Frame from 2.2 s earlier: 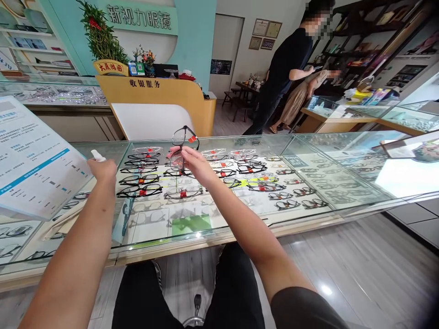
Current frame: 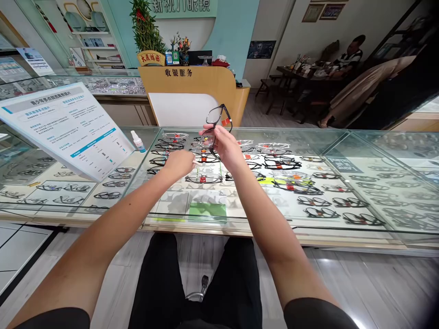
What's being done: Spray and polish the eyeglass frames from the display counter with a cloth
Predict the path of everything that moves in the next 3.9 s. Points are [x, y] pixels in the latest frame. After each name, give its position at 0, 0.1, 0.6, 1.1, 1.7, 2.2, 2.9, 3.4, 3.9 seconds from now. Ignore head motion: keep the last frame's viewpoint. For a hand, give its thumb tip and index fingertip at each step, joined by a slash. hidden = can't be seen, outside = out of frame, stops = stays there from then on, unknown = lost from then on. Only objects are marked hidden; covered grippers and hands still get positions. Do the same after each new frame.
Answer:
black-framed eyeglasses: [218, 127] [218, 126] [221, 125] [223, 119] [222, 120] [217, 124] [209, 129] stops
beige cleaning cloth: [193, 164] [193, 164] [191, 156] [187, 143] [192, 150] [196, 161] [204, 164] [203, 158] [201, 156]
left hand: [193, 164]/[190, 164] [193, 164]/[190, 164] [193, 156]/[189, 160] [189, 129]/[190, 136] [185, 133]/[173, 145] [202, 138]/[197, 147] [205, 138]/[203, 151] [208, 151]/[209, 144] [210, 149]/[210, 149]
right hand: [214, 125]/[203, 129] [214, 125]/[203, 128] [218, 122]/[207, 126] [224, 120]/[213, 121] [224, 120]/[214, 124] [218, 125]/[207, 127] [209, 130]/[202, 134] stops

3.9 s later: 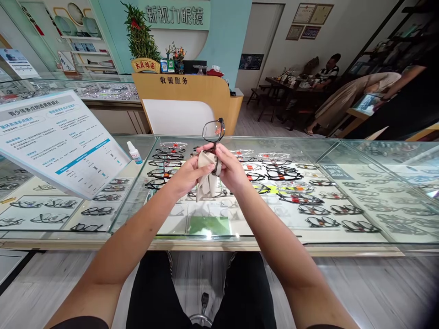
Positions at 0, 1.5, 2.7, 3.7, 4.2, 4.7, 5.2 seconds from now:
black-framed eyeglasses: [213, 143] [208, 145] [210, 148] [203, 157] [203, 157] stops
beige cleaning cloth: [206, 172] [202, 172] [195, 169] [191, 165] [192, 167] [194, 163] [192, 158]
left hand: [218, 166]/[215, 163] [217, 164]/[209, 161] [195, 141]/[198, 154] [191, 139]/[196, 152] [199, 151]/[196, 149] [206, 157]/[201, 152] [208, 158]/[197, 155]
right hand: [215, 147]/[205, 149] [211, 150]/[196, 149] [215, 148]/[205, 157] [205, 156]/[199, 167] [205, 155]/[200, 167] [202, 158]/[198, 172] [202, 158]/[199, 172]

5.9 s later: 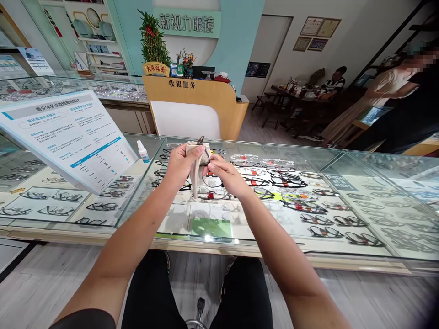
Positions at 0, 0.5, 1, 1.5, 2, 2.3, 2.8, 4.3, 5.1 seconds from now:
black-framed eyeglasses: [206, 160] [210, 160] [210, 161] [209, 163] [211, 163] [208, 165] [219, 152] stops
beige cleaning cloth: [197, 164] [201, 164] [201, 162] [200, 169] [203, 166] [200, 170] [199, 166] [208, 179] [209, 183]
left hand: [206, 145]/[200, 155] [204, 147]/[205, 148] [217, 160]/[205, 155] [203, 143]/[203, 154] [216, 157]/[207, 153] [206, 144]/[201, 159] [192, 135]/[197, 145] [221, 162]/[215, 168] [218, 155]/[218, 160]
right hand: [208, 164]/[203, 177] [213, 158]/[207, 172] [211, 160]/[206, 175] [210, 159]/[206, 175] [212, 159]/[207, 175] [208, 161]/[203, 178] [224, 148]/[216, 161] [226, 149]/[213, 156] [223, 148]/[212, 157]

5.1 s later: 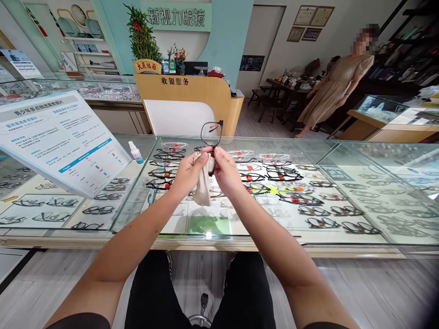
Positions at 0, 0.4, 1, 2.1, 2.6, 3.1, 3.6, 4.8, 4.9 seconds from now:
black-framed eyeglasses: [211, 147] [213, 146] [213, 138] [207, 144] [219, 156] [222, 163] [214, 149] [221, 38] [220, 49]
beige cleaning cloth: [202, 181] [186, 172] [188, 158] [187, 158] [176, 151] [178, 152] [179, 152] [143, 61] [145, 68]
left hand: [209, 152]/[211, 157] [187, 135]/[189, 144] [179, 135]/[184, 132] [175, 134]/[186, 129] [199, 155]/[188, 150] [217, 175]/[206, 139] [207, 158]/[189, 132] [204, 80]/outside [204, 88]/outside
right hand: [215, 145]/[205, 155] [220, 143]/[211, 156] [207, 153]/[201, 160] [202, 159]/[202, 163] [220, 152]/[216, 168] [222, 161]/[222, 177] [239, 139]/[231, 141] [248, 80]/outside [246, 85]/outside

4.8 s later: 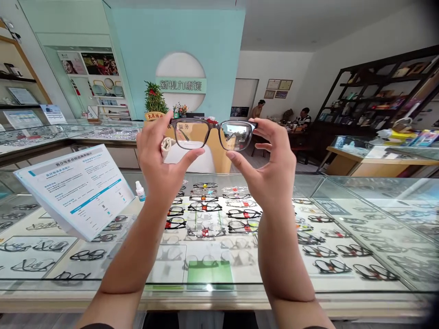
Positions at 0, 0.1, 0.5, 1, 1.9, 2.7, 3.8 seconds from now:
black-framed eyeglasses: [213, 133] [213, 136] [215, 137] [215, 140] stops
beige cleaning cloth: [167, 143] [167, 146] [171, 146] [175, 148] [177, 150] [178, 153] [178, 158]
left hand: [203, 151]/[172, 112] [203, 154]/[175, 115] [200, 153]/[181, 122] [204, 155]/[185, 126] [207, 157]/[189, 126] [206, 157]/[189, 128] [210, 159]/[187, 127]
right hand: [230, 152]/[250, 115] [230, 154]/[248, 120] [230, 153]/[246, 123] [231, 155]/[243, 128] [233, 157]/[244, 131] stops

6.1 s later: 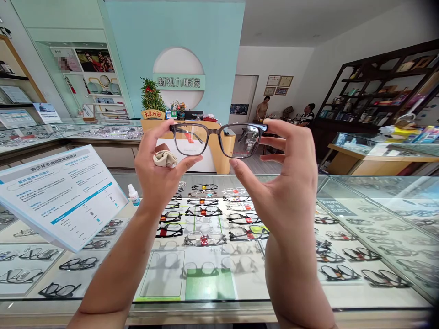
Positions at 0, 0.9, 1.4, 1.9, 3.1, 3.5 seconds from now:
beige cleaning cloth: [165, 159] [175, 166] [177, 167] [172, 162] [175, 167] [179, 170]
left hand: [200, 158]/[173, 121] [208, 160]/[173, 120] [209, 162]/[169, 117] [212, 163]/[167, 112] [209, 161]/[163, 120] [213, 169]/[167, 122]
right hand: [235, 161]/[259, 121] [231, 159]/[252, 120] [230, 158]/[251, 122] [229, 157]/[251, 119] [270, 131]/[255, 125] [272, 129]/[258, 129]

